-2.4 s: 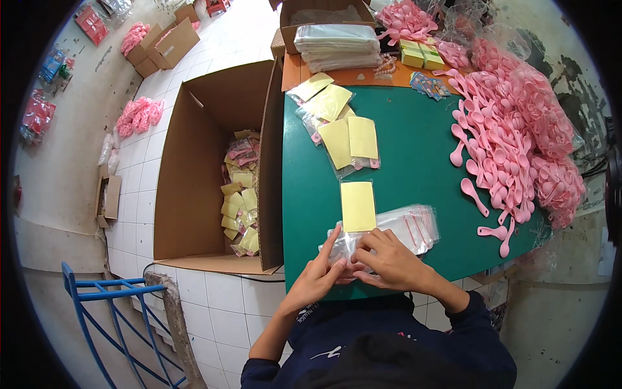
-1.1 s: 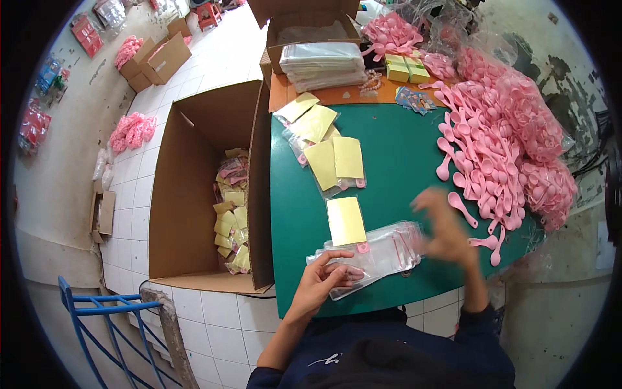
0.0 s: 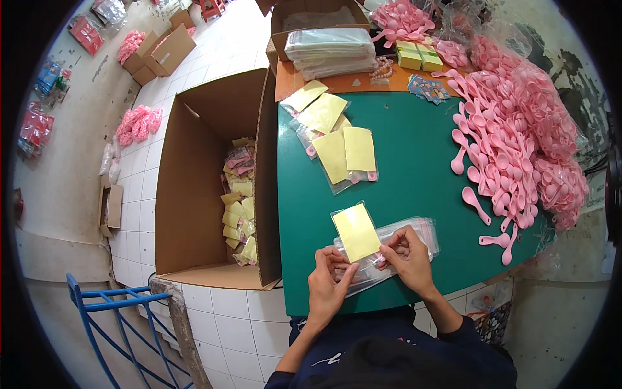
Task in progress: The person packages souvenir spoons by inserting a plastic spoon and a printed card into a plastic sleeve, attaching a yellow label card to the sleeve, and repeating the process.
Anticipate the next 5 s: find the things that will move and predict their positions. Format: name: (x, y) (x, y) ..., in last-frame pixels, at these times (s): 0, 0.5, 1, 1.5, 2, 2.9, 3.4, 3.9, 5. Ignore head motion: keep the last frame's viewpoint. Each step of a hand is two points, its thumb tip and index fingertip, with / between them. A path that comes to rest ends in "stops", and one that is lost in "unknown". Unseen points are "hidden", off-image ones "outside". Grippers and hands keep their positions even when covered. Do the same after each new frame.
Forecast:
clear packet with yellow card and pink spoon: (357, 233) (360, 223) (341, 118) stops
pink plastic spoon: (475, 204) (475, 204) (474, 205) (430, 235) (420, 227) (362, 214) (355, 212) (381, 254) (385, 241)
clear plastic sleeve: hidden hidden (391, 250) (382, 251) (375, 242) (366, 204) (364, 197) (392, 237) (380, 225)
printed card with yellow back: hidden hidden hidden hidden hidden (433, 88) (405, 130) (410, 226) (376, 216)
left hand: (354, 262)/(347, 258) (353, 251)/(350, 220) (384, 239)/(382, 227) (382, 232)/(377, 225) (375, 229)/(370, 218) (345, 182)/(368, 187) (344, 182)/(362, 186) (388, 225)/(391, 199) (355, 250)/(343, 217)
right hand: (384, 247)/(387, 247) (407, 236)/(406, 217) (481, 223)/(483, 211) (454, 231)/(455, 227) (447, 218)/(458, 207) (436, 89)/(430, 77) (418, 128)/(411, 113) (401, 229)/(400, 216) (396, 252)/(400, 235)

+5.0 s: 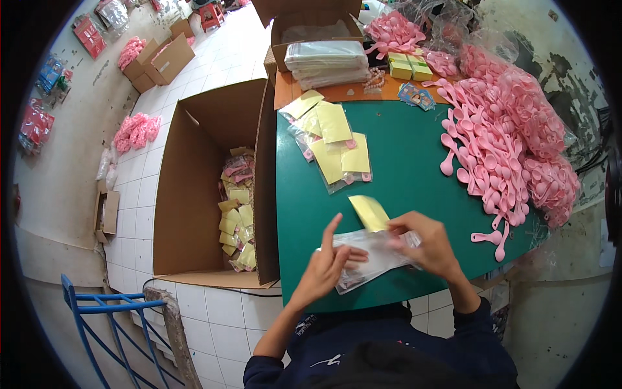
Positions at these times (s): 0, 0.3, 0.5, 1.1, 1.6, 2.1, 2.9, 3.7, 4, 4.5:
pink plastic spoon: (379, 237) (380, 235) (379, 237) (377, 249) (369, 251) (378, 259) (383, 264) (357, 164) stops
clear plastic sleeve: (374, 222) (365, 220) (365, 223) (363, 231) (359, 235) (363, 245) (361, 245) (341, 146) stops
printed card with yellow back: (370, 213) (363, 210) (363, 212) (362, 223) (358, 222) (361, 235) (359, 240) (340, 143) stops
pink plastic spoon: (449, 160) (449, 160) (449, 160) (449, 160) (449, 160) (449, 160) (449, 160) (450, 164) (439, 151) (435, 176)
left hand: (350, 248)/(338, 217) (346, 266)/(340, 239) (348, 267)/(342, 240) (360, 266)/(359, 240) (351, 262)/(356, 246) (350, 277)/(355, 265) (357, 270)/(349, 264) (353, 200)/(349, 181) (380, 237)/(379, 223) (375, 232)/(367, 225)
right hand: (390, 248)/(393, 232) (372, 277)/(369, 261) (370, 278)/(369, 266) (365, 289)/(367, 279) (502, 169)/(499, 164) (383, 271)/(383, 261) (385, 256)/(390, 252) (452, 161)/(447, 152) (449, 165)/(448, 155) (453, 146)/(450, 134)

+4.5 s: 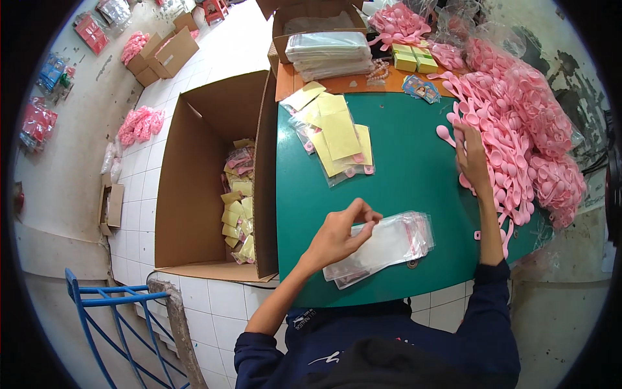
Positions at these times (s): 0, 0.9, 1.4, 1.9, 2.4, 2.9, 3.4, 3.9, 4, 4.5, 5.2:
pink plastic spoon: (439, 171) (422, 236) (423, 212) (402, 229) (359, 231) (340, 226) (346, 233) (363, 246) (367, 250) (370, 244) hidden
clear plastic sleeve: (377, 243) (376, 243) (379, 242) (380, 249) (362, 212) (351, 204) (359, 218) (375, 234) (378, 235) (377, 235) (368, 230)
printed card with yellow back: hidden hidden hidden hidden (420, 85) (416, 90) (398, 198) (390, 229) (385, 228) (376, 227) (369, 216)
left hand: (376, 227)/(367, 219) (375, 222)/(370, 216) (377, 226)/(374, 212) (384, 234)/(388, 232) (360, 198)/(378, 193) (340, 195)/(355, 192) (358, 203)/(368, 206) (378, 223)/(387, 206) (379, 226)/(381, 192) (345, 244)/(348, 206) (355, 270)/(346, 235)
right hand: (458, 140)/(456, 128) (427, 244)/(422, 227) (435, 207)/(442, 193) (416, 215)/(430, 205) (431, 90)/(425, 96) (426, 104)/(425, 97) (424, 191)/(413, 179) (401, 224)/(391, 209) (396, 227)/(390, 214) (397, 232)/(406, 230) (372, 249)/(366, 230)

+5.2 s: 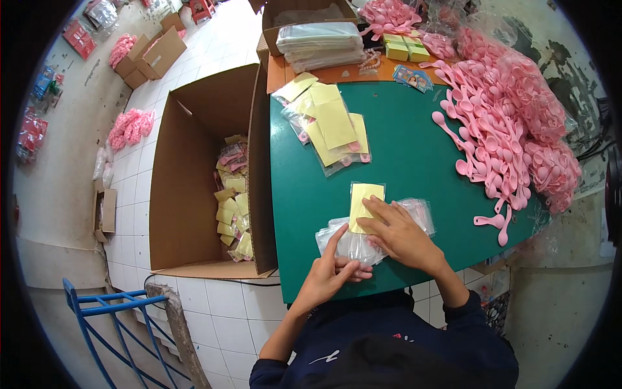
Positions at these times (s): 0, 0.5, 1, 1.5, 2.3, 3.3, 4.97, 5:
pink plastic spoon: hidden hidden hidden (366, 245) (375, 255) (383, 256) (336, 144) (336, 144)
clear plastic sleeve: (366, 220) (361, 222) (362, 224) (359, 227) (360, 239) (363, 234) (319, 127) (319, 127)
printed card with yellow back: (366, 206) (362, 210) (363, 214) (358, 213) (358, 228) (361, 230) (318, 124) (318, 124)
pink plastic spoon: (447, 129) (447, 129) (447, 129) (447, 129) (447, 129) (447, 129) (440, 122) (437, 122)
left hand: (355, 262)/(343, 227) (348, 265)/(344, 237) (355, 259)/(350, 232) (347, 259)/(346, 238) (350, 277)/(348, 260) (358, 267)/(349, 256) (380, 219)/(377, 207) (381, 220)/(379, 209)
right hand: (371, 239)/(364, 221) (364, 277)/(362, 265) (361, 282)/(363, 273) (495, 146)/(492, 144) (383, 269)/(385, 262) (387, 248)/(388, 245) (452, 138)/(450, 128) (450, 140)/(448, 130)

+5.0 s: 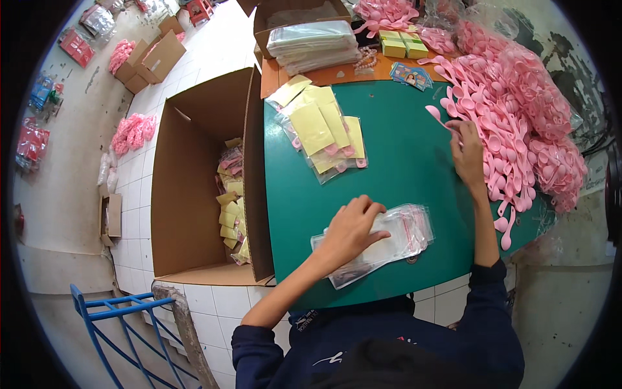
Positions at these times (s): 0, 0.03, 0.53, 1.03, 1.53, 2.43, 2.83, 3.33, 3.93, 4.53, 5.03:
pink plastic spoon: (442, 122) (438, 122) (429, 216) (402, 216) (349, 215) (342, 216) (343, 234) (360, 255) (369, 264) (363, 236) (363, 244)
clear plastic sleeve: (381, 243) (380, 244) (377, 238) (375, 234) (358, 200) (353, 203) (358, 217) (376, 237) (377, 254) (353, 217) (352, 226)
printed card with yellow back: hidden hidden hidden hidden (401, 65) (384, 172) (389, 212) (385, 234) (371, 251) (348, 207) (346, 216)
left hand: (379, 224)/(376, 212) (381, 226)/(378, 214) (375, 222)/(366, 215) (378, 227)/(377, 212) (349, 192)/(369, 200) (343, 187)/(359, 191) (348, 204)/(358, 208) (371, 234)/(358, 181) (345, 261)/(336, 206) (337, 269)/(326, 236) (338, 274)/(331, 240)
right hand: (455, 138)/(453, 128) (453, 141)/(451, 130) (439, 204)/(450, 194) (425, 199)/(438, 191) (408, 114)/(384, 127) (410, 164)/(398, 143) (416, 196)/(399, 186) (375, 231)/(385, 219) (391, 247)/(396, 243) (353, 282)/(349, 268) (353, 286)/(355, 276)

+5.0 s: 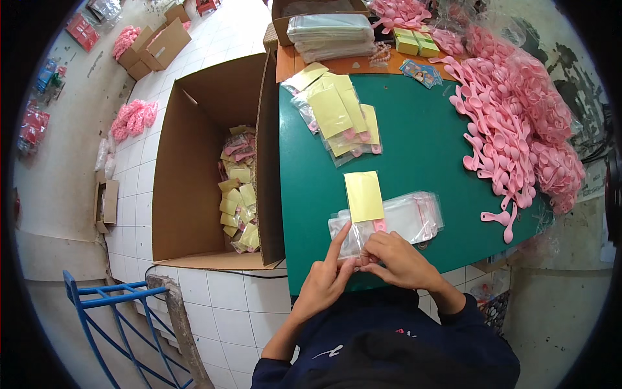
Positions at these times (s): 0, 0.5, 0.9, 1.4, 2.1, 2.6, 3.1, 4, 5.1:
pink plastic spoon: (379, 226) (373, 236) (372, 240) (378, 255) (377, 254) (378, 253) (360, 160) (344, 137) (344, 137)
clear plastic sleeve: (365, 210) (361, 221) (359, 224) (362, 231) (361, 229) (362, 229) (346, 131) (334, 110) (334, 110)
printed card with yellow back: (364, 196) (359, 205) (358, 209) (362, 225) (361, 224) (361, 224) (344, 127) (334, 106) (334, 106)
pink plastic spoon: (496, 217) (496, 217) (496, 217) (496, 217) (496, 217) (496, 217) (493, 217) (450, 197) (423, 187)
clear plastic sleeve: hidden hidden hidden hidden hidden hidden (386, 227) (392, 226) (370, 235)
left hand: (350, 259)/(345, 224) (353, 249)/(349, 224) (352, 265)/(353, 239) (354, 273)/(352, 266) (353, 262)/(348, 258) (352, 263)/(343, 240) (339, 164)/(327, 136) (385, 210)/(381, 203) (373, 220)/(371, 203)
right hand: (365, 271)/(368, 260) (465, 238)/(460, 230) (413, 246)/(419, 219) (383, 268)/(385, 260) (383, 250)/(386, 248) (383, 254)/(379, 229) (492, 219)/(490, 202) (467, 183)/(464, 174) (448, 179)/(455, 170)

